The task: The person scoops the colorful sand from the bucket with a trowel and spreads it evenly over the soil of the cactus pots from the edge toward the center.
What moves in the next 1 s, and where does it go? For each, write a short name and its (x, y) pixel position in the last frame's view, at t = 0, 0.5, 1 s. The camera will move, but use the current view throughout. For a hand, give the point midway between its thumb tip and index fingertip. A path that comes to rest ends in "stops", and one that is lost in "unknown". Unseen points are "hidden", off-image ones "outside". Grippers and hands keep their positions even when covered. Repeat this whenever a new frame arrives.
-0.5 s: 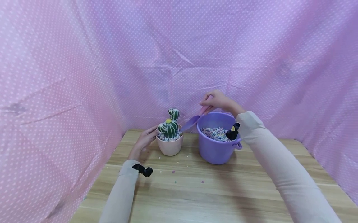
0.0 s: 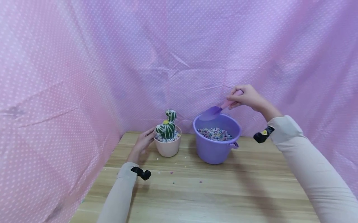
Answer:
purple trowel with pink handle: (219, 109) (236, 123) (228, 129)
right hand: (227, 99) (239, 115) (233, 121)

